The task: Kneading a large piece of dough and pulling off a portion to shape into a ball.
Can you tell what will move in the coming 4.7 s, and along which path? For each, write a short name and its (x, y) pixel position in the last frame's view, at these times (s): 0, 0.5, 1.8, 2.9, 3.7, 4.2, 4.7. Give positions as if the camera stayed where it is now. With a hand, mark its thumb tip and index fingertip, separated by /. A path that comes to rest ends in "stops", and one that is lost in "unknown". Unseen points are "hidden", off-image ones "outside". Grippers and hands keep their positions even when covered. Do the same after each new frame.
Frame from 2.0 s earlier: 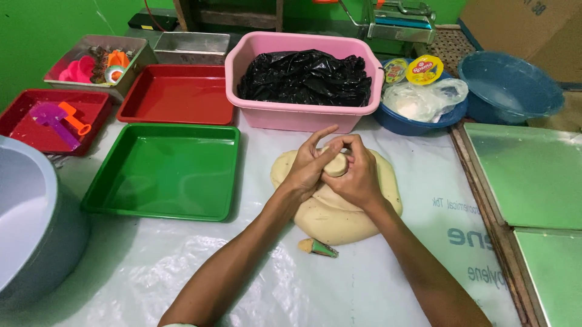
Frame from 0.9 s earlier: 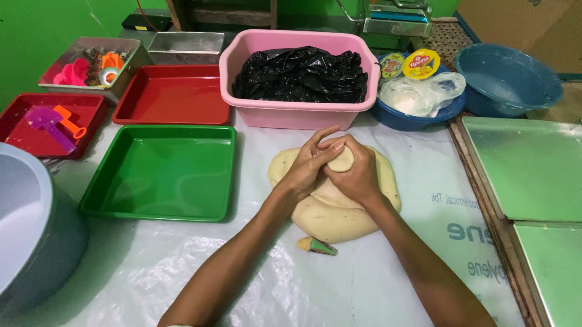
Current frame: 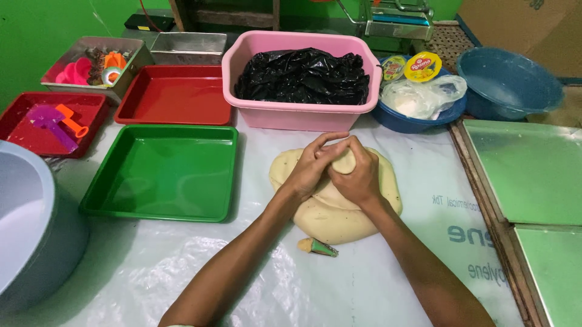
small ball of pale dough: (344, 162) (323, 169) (304, 184) (339, 190) (310, 177) (318, 178) (332, 175)
left hand: (342, 149)/(345, 135) (301, 124)/(324, 110) (291, 152)/(300, 124) (345, 201)/(336, 156) (325, 158)/(328, 172) (330, 163)/(334, 176) (337, 190)/(333, 191)
right hand: (328, 160)/(336, 150) (315, 165)/(316, 158) (301, 201)/(299, 148) (357, 174)/(334, 136) (306, 204)/(305, 156) (311, 193)/(316, 165) (315, 184)/(322, 165)

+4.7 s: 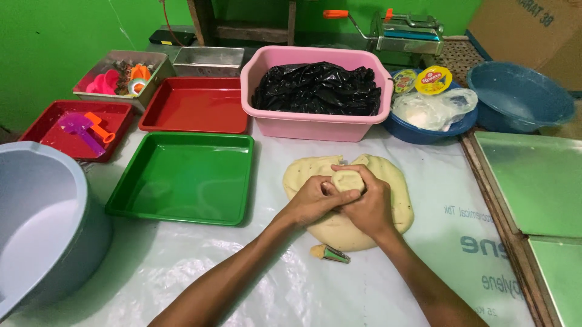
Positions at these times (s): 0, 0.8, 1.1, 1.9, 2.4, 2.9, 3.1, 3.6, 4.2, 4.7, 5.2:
small ball of pale dough: (346, 183) (348, 188) (350, 188) (340, 189) (350, 190) (341, 187) (340, 188) (336, 186) (335, 186) (343, 184) (347, 183)
left hand: (351, 197)/(347, 198) (353, 193)/(349, 201) (352, 192)/(351, 199) (348, 187)/(347, 194) (347, 183)/(349, 191) (347, 195)/(347, 192) (346, 186)/(350, 191) (353, 188)/(350, 194) (349, 187)/(346, 195) (333, 165)/(342, 182) (340, 170)/(347, 183)
right hand: (330, 191)/(337, 172) (325, 193)/(340, 179) (327, 190)/(337, 171) (327, 199)/(334, 167) (331, 193)/(340, 179) (327, 190)/(334, 175) (330, 189)/(330, 177) (329, 194)/(327, 175) (334, 190)/(325, 171) (332, 182)/(331, 167) (343, 180)/(339, 159)

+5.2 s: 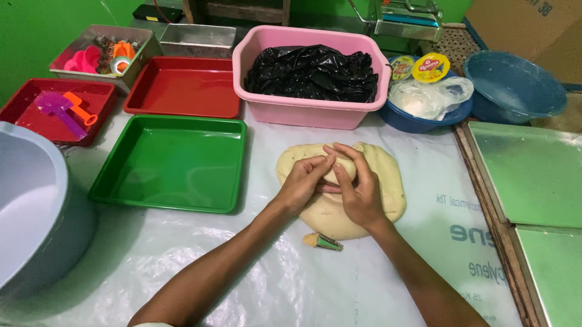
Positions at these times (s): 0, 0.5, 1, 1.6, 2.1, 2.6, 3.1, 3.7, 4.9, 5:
small ball of pale dough: (340, 170) (318, 162) (320, 146) (324, 156) (315, 151) (358, 146) (305, 157) (302, 159) (327, 159) (301, 161)
left hand: (333, 157)/(339, 170) (304, 122)/(326, 104) (333, 119)/(343, 149) (324, 130)/(329, 168) (302, 122)/(320, 158) (322, 107)/(342, 136) (288, 114)/(319, 103) (275, 113)/(285, 63) (319, 169)/(320, 84) (281, 121)/(285, 71)
right hand: (336, 166)/(333, 145) (317, 166)/(310, 124) (343, 121)/(358, 81) (332, 144)/(326, 126) (322, 154)/(322, 130) (358, 126)/(343, 138) (305, 158)/(300, 142) (306, 169)/(309, 125) (342, 149)/(338, 131) (309, 157)/(298, 136)

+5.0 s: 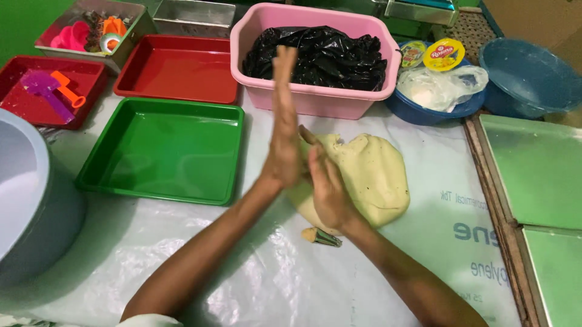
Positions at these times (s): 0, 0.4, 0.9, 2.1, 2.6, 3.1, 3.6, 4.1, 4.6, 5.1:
small ball of pale dough: (305, 156) (366, 162) (366, 155) (323, 150) (323, 153) (334, 139) (326, 147) (330, 154) stops
left hand: (285, 112)/(290, 55) (380, 183)/(364, 115) (383, 172)/(361, 98) (311, 147)/(302, 72) (316, 127)/(313, 68) (324, 117)/(320, 118) (329, 127)/(328, 113) (336, 157)/(330, 119) (334, 145)/(326, 113) (338, 163)/(334, 115)
right hand: (314, 151)/(301, 127) (406, 116)/(372, 77) (425, 122)/(380, 78) (332, 172)/(325, 119) (333, 139)/(311, 113) (328, 133)/(327, 124) (309, 163)/(317, 120) (318, 166)/(320, 136) (313, 166)/(313, 131) (316, 164)/(318, 143)

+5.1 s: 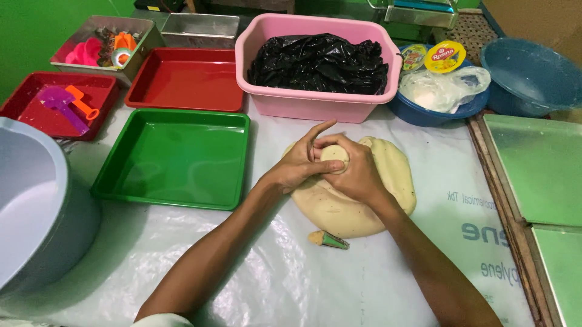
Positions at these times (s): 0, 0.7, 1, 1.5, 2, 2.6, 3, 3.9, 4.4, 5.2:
small ball of pale dough: (334, 159) (331, 159) (336, 157) (333, 159) (322, 156) (318, 155) (319, 157) (316, 158) (327, 154) (332, 160)
left hand: (338, 166)/(334, 120) (334, 155)/(332, 123) (336, 160)/(332, 121) (327, 147)/(327, 124) (337, 164)/(335, 126) (339, 167)/(336, 123) (338, 169)/(335, 125) (313, 142)/(330, 121) (334, 151)/(327, 125) (335, 162)/(333, 126)
right hand: (317, 168)/(318, 147) (318, 171)/(315, 147) (319, 166)/(324, 149) (314, 166)/(326, 153) (316, 158)/(315, 148) (323, 162)/(314, 144) (320, 163)/(312, 148) (305, 170)/(314, 136) (317, 163)/(330, 139) (318, 165)/(318, 149)

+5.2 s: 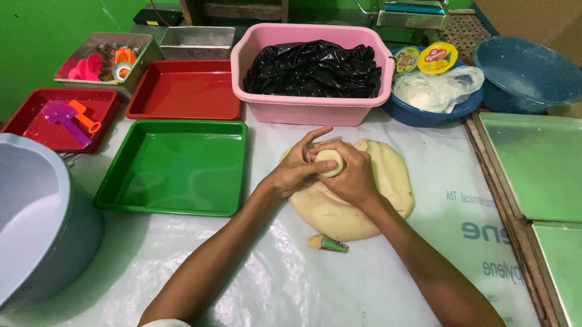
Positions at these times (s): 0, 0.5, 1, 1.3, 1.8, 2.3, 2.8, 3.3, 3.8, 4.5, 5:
small ball of pale dough: (329, 163) (329, 162) (326, 164) (328, 163) (327, 166) (324, 164) (327, 152) (315, 156) (314, 155) (315, 156) (316, 161)
right hand: (315, 168)/(314, 152) (317, 169)/(315, 140) (309, 174)/(312, 156) (314, 167)/(324, 153) (310, 171)/(318, 160) (312, 173)/(311, 154) (319, 166)/(320, 137) (312, 171)/(310, 139) (312, 172)/(310, 142) (318, 167)/(308, 146) (316, 169)/(303, 147)

